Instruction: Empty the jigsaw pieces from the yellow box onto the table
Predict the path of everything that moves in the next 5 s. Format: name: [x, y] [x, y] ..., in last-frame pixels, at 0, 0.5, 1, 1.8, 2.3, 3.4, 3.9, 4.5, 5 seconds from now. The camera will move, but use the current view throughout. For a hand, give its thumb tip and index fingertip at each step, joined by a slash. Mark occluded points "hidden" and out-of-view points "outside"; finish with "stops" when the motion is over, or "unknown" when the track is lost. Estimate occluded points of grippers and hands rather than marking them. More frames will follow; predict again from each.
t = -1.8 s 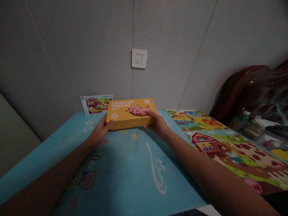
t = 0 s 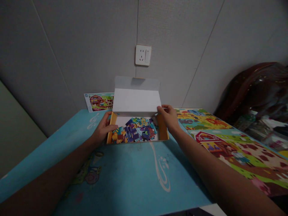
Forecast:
bunch of colourful jigsaw pieces: [135, 131] [131, 130] [131, 131] [129, 134] [129, 135] [141, 117] [136, 126] [133, 145] [135, 144]
left hand: [119, 125]/[116, 114] [118, 122]/[116, 115] [120, 121]/[119, 115] [123, 120]/[123, 119] [122, 121]/[124, 119] [122, 120]/[121, 118] unknown
right hand: [158, 106]/[160, 107] [140, 122]/[143, 118] [135, 127]/[143, 120] [123, 143]/[132, 128] [123, 147]/[132, 134] [138, 117]/[141, 114] [136, 126]/[136, 126] [130, 149]/[126, 139] [130, 140]/[133, 138]

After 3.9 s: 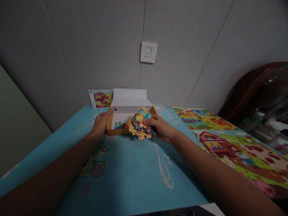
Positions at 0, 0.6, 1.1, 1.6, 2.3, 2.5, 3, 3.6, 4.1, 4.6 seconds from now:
bunch of colourful jigsaw pieces: [141, 124] [137, 142] [139, 141] [141, 143] [142, 144] [142, 144] [141, 145] stops
right hand: [141, 123]/[141, 123] [134, 146]/[130, 136] [134, 137]/[137, 135] [138, 127]/[141, 133] [143, 121]/[145, 125] [143, 122]/[146, 126] [146, 124]/[146, 122] [152, 139]/[152, 136] [151, 138]/[154, 135] [153, 147]/[150, 137]

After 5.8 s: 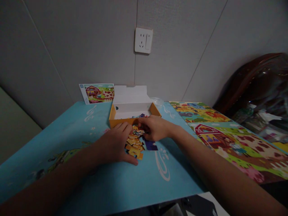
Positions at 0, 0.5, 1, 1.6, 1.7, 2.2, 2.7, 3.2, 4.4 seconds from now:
bunch of colourful jigsaw pieces: [137, 142] [137, 139] [139, 138] [134, 137] [134, 138] [127, 140] [124, 142] [123, 141] [132, 142]
left hand: [136, 163]/[131, 137] [126, 141]/[134, 136] [132, 141]/[136, 135] [130, 132]/[130, 127] [128, 133]/[128, 129] [121, 133]/[120, 128] [123, 125]/[117, 129] [118, 118]/[120, 119] [110, 115]/[111, 122]
right hand: [146, 135]/[140, 129] [148, 134]/[142, 128] [145, 134]/[140, 128] [147, 134]/[140, 128] [147, 134]/[140, 128] [138, 155]/[138, 143] [137, 156]/[133, 144] [136, 145]/[143, 145] [153, 114]/[153, 113]

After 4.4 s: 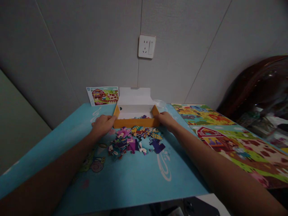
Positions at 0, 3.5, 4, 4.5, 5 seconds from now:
yellow puzzle box: [136, 112] [122, 100] [123, 100] [125, 100] [130, 103]
left hand: [115, 117]/[115, 124] [97, 98]/[100, 107] unknown
right hand: [155, 116]/[156, 115] [138, 127]/[139, 123] [132, 137]/[130, 125] [136, 120]/[134, 113] [133, 124]/[132, 122]

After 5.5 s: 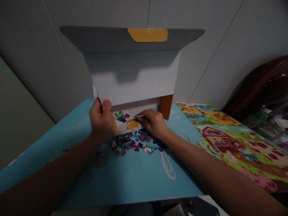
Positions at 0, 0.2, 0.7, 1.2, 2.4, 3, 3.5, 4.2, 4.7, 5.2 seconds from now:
yellow puzzle box: [135, 97] [136, 99] [136, 100] [129, 95] [121, 83] [132, 91] [133, 94] [111, 80] [108, 82] [120, 84]
green and purple jigsaw piece: [122, 116] [121, 118] [121, 118] [117, 116] [125, 114] [138, 111] [147, 109] [142, 113] [138, 117] hidden
teal jigsaw piece: hidden hidden [152, 113] hidden [148, 95] [152, 102] [153, 102] [141, 117] [136, 121] hidden
left hand: [107, 99]/[111, 102] [111, 100]/[113, 101] [110, 100]/[113, 103] [105, 95]/[104, 109] [102, 100]/[106, 101] [112, 106]/[112, 109] [113, 109]/[114, 110] [94, 96]/[100, 100] [92, 96]/[98, 105] unknown
right hand: [140, 117]/[137, 118] [139, 116]/[138, 116] [133, 130]/[130, 128] [137, 117]/[136, 112] [131, 123]/[132, 110] [129, 128]/[130, 123] [146, 111]/[149, 110] [140, 117]/[141, 115] [136, 122]/[136, 117] [136, 118]/[143, 101]

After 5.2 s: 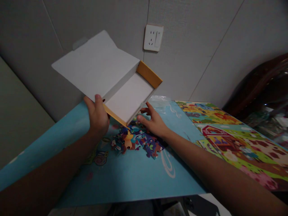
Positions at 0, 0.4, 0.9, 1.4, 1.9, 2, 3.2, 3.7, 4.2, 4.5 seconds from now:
yellow puzzle box: [119, 83] [146, 84] [141, 96] [135, 88] [144, 88] [144, 88] [194, 70] [196, 91] [197, 103] [197, 103]
right hand: [136, 117]/[143, 99] [141, 111]/[145, 98] [144, 110]/[143, 106] [150, 105]/[145, 95] [148, 105]/[146, 97] [148, 104]/[146, 98] [183, 90]/[189, 87] unknown

